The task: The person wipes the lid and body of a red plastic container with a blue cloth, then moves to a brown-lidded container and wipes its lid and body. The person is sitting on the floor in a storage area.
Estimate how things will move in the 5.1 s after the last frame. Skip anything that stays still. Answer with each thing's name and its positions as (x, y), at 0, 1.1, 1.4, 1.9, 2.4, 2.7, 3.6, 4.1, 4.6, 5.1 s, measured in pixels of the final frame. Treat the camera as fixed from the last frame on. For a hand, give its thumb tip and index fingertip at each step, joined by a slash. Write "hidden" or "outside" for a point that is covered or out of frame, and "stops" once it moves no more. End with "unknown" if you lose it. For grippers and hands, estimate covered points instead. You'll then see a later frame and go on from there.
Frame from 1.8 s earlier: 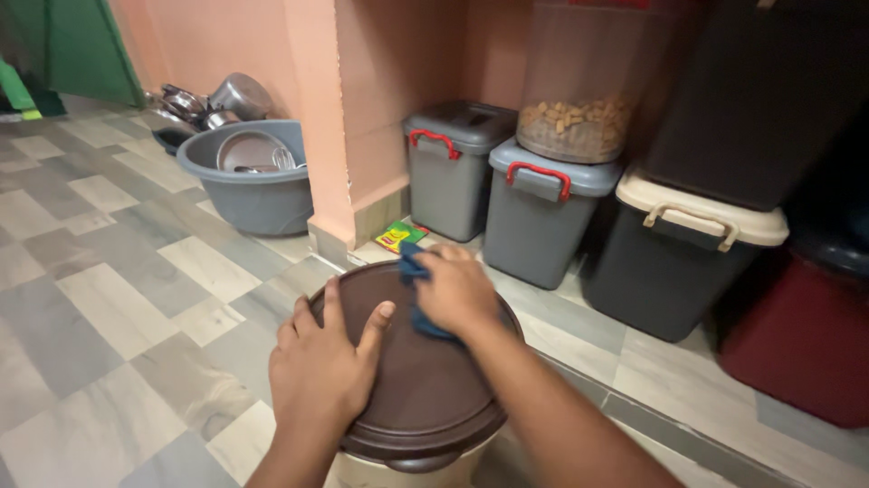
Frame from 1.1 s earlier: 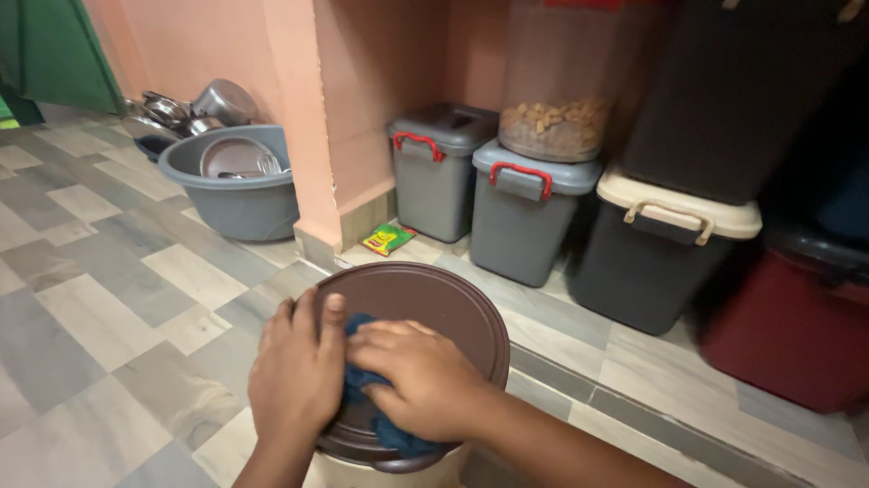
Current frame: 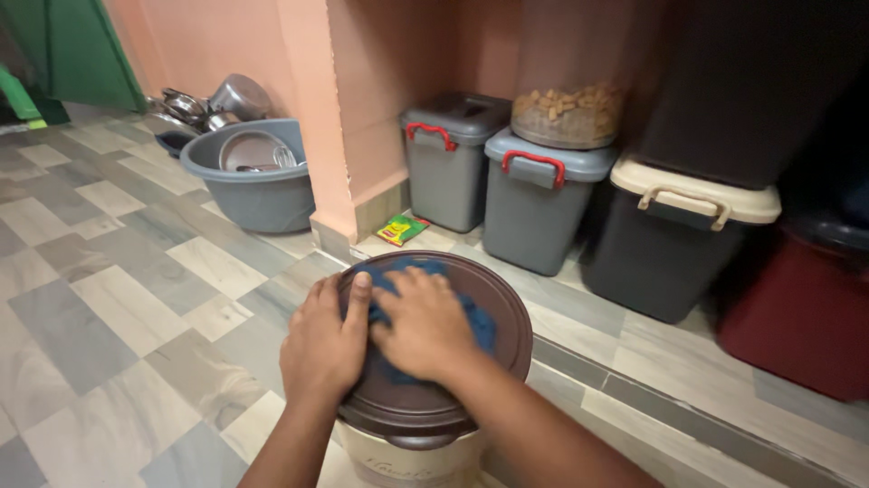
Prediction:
cream container with brown lid: (421, 366) (440, 372) (444, 382) (443, 377) (423, 388) (403, 396) (436, 355) (458, 347) (457, 342) (452, 350)
blue cloth: (434, 309) (532, 398) (543, 391) (529, 382) (453, 371) (449, 383) (513, 345) (493, 326) (510, 331) (523, 353)
left hand: (361, 277)/(332, 274) (482, 440)/(480, 340) (501, 419)/(487, 333) (468, 345)/(420, 289) (419, 390)/(378, 302) (411, 374)/(352, 303) (459, 324)/(405, 243) (491, 287)/(447, 244) (512, 296)/(465, 235) (469, 311)/(418, 240)
right hand: (373, 329)/(374, 287) (546, 340)/(525, 339) (542, 342)/(525, 329) (524, 354)/(533, 323) (441, 394)/(457, 326) (444, 415)/(448, 351) (517, 327)/(527, 309) (478, 346)/(498, 304) (503, 338)/(516, 321) (528, 346)/(537, 329)

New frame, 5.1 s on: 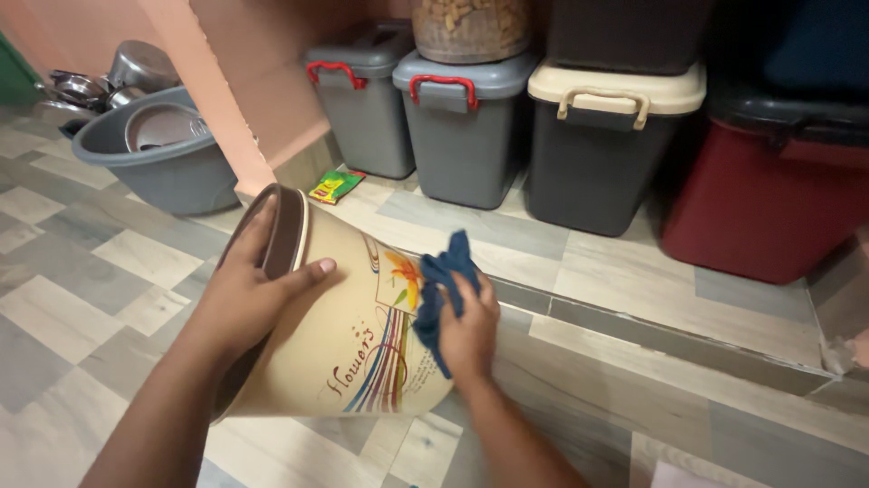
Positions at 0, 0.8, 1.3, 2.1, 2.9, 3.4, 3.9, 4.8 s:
cream container with brown lid: (333, 312) (352, 308) (358, 293) (364, 289) (356, 293) (326, 311) (317, 308) (314, 311)
blue cloth: (440, 298) (477, 305) (453, 279) (467, 288) (457, 291) (438, 309) (435, 355) (428, 361)
left hand: (335, 266)/(279, 196) (410, 278)/(365, 185) (436, 273)/(424, 212) (489, 254)/(437, 205) (459, 295)/(447, 222) (465, 266)/(432, 218) (455, 272)/(427, 213) (456, 267)/(418, 208)
right hand: (442, 290)/(453, 270) (483, 302)/(493, 280) (461, 274)/(470, 254) (478, 281)/(480, 264) (471, 283)/(471, 272) (453, 299)/(451, 287) (449, 327)/(432, 323) (447, 344)/(442, 343)

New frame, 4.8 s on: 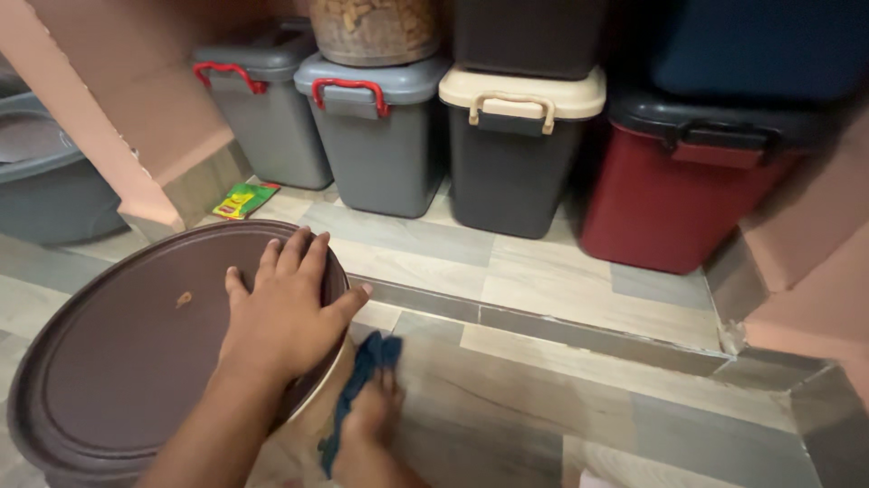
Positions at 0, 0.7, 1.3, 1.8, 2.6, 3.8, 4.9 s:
cream container with brown lid: (193, 363) (192, 357) (183, 365) (200, 351) (207, 358) (189, 371) (142, 384)
blue cloth: (358, 386) (356, 325) (327, 354) (342, 363) (339, 357) (340, 329) (303, 420)
left hand: (365, 291)/(320, 227) (354, 299)/(293, 232) (309, 327)/(296, 281) (341, 282)/(286, 231) (344, 288)/(285, 232) (299, 384)/(310, 273) (312, 282)/(241, 237)
right hand: (376, 365)/(373, 364) (374, 315)/(363, 305) (352, 321)/(356, 304) (349, 323)/(331, 315) (352, 325)/(349, 314) (364, 284)/(326, 280) (323, 382)/(326, 384)

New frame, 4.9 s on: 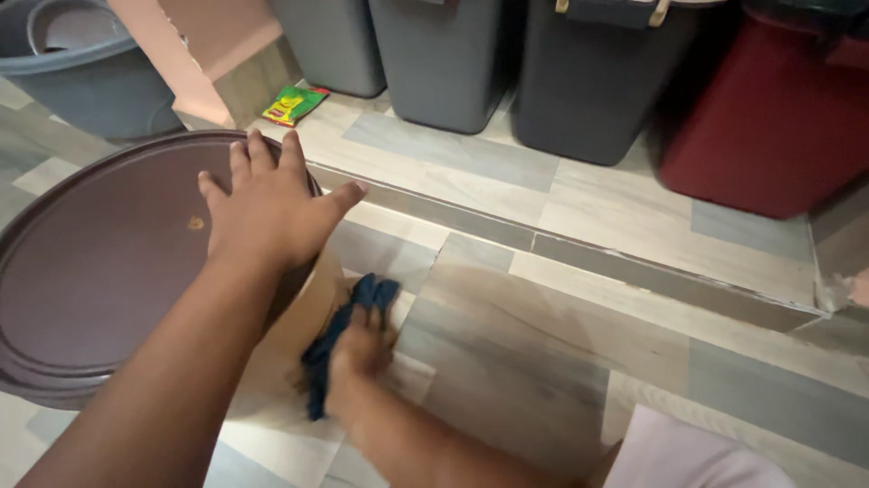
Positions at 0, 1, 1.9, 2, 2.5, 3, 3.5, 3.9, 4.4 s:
cream container with brown lid: (176, 278) (172, 278) (221, 267) (220, 267) stops
blue cloth: (342, 336) (333, 318) (379, 325) (364, 345) (370, 276) (451, 301) (405, 300) (399, 275) (382, 278)
left hand: (359, 187)/(280, 128) (325, 258)/(293, 145) (368, 238)/(329, 169) (368, 241)/(329, 168) (372, 233)/(334, 167) (361, 236)/(329, 168) (364, 232)/(332, 164) stops
right hand: (363, 300)/(366, 304) (371, 274)/(339, 278) (399, 280)/(364, 278) (392, 306)/(367, 310) (396, 224)/(401, 211) (444, 294)/(430, 278) (408, 273)/(399, 241) (412, 253)/(411, 245) (365, 280)/(390, 238)

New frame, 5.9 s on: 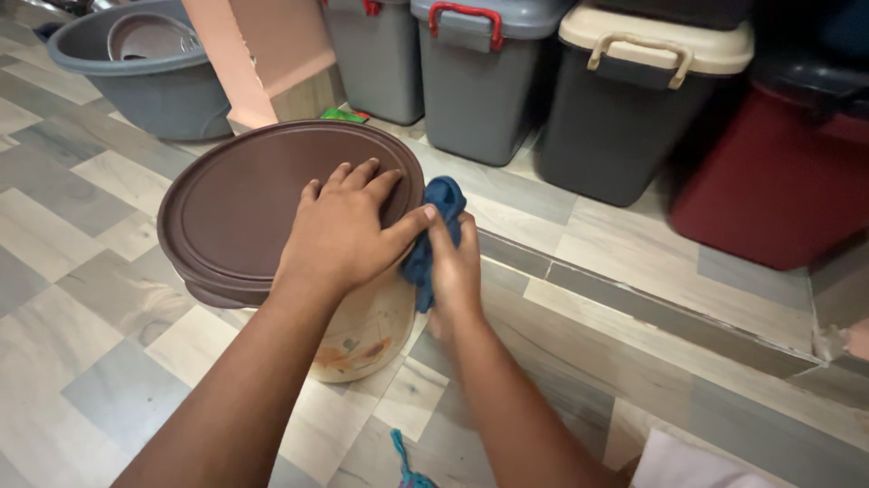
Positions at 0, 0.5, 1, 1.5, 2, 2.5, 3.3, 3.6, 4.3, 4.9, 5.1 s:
cream container with brown lid: (299, 241) (300, 243) (294, 244) (296, 244) (295, 244) (287, 248) (248, 247) (259, 245) (293, 243) stops
blue cloth: (432, 241) (414, 304) (416, 308) (413, 266) (386, 334) (411, 263) (358, 277) (374, 278) (407, 314) (408, 277) (405, 319)
left hand: (426, 215)/(394, 172) (424, 218)/(393, 170) (421, 220)/(389, 172) (424, 220)/(394, 171) (425, 237)/(391, 165) (364, 277)/(391, 192) (400, 207)/(343, 144) (390, 237)/(367, 158) (410, 243)/(419, 187) (415, 251)/(418, 186) (413, 258)/(420, 187)
right hand: (434, 209)/(432, 209) (423, 280)/(422, 273) (424, 290)/(432, 285) (431, 241)/(436, 225) (404, 322)/(416, 316) (419, 235)/(419, 214) (372, 255)/(388, 229) (395, 248)/(404, 227) (420, 299)/(442, 296) (423, 256)/(441, 252) (418, 304)/(426, 305)

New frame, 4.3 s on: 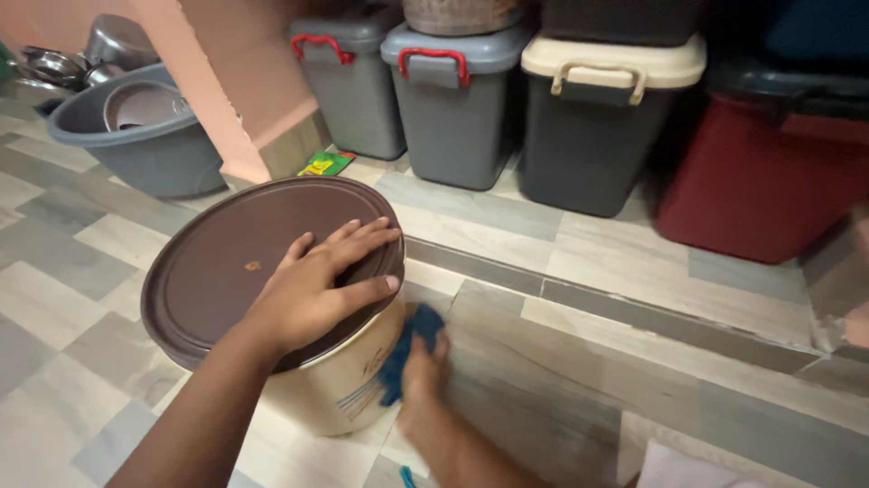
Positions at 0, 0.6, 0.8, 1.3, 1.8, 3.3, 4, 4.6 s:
blue cloth: (406, 348) (401, 314) (405, 353) (374, 341) (403, 358) (408, 305) (410, 301) (417, 343)
left hand: (391, 287)/(397, 232) (396, 294)/(396, 231) (395, 300)/(398, 232) (395, 289)/(395, 230) (392, 286)/(391, 233) (414, 257)/(357, 198) (412, 245)/(366, 217) (421, 229)/(364, 188)
right hand: (417, 332)/(439, 326) (412, 293)/(431, 286) (416, 337)/(425, 337) (400, 308)/(376, 299) (412, 331)/(432, 329) (419, 265)/(414, 251) (430, 272)/(437, 245) (425, 318)/(423, 315)

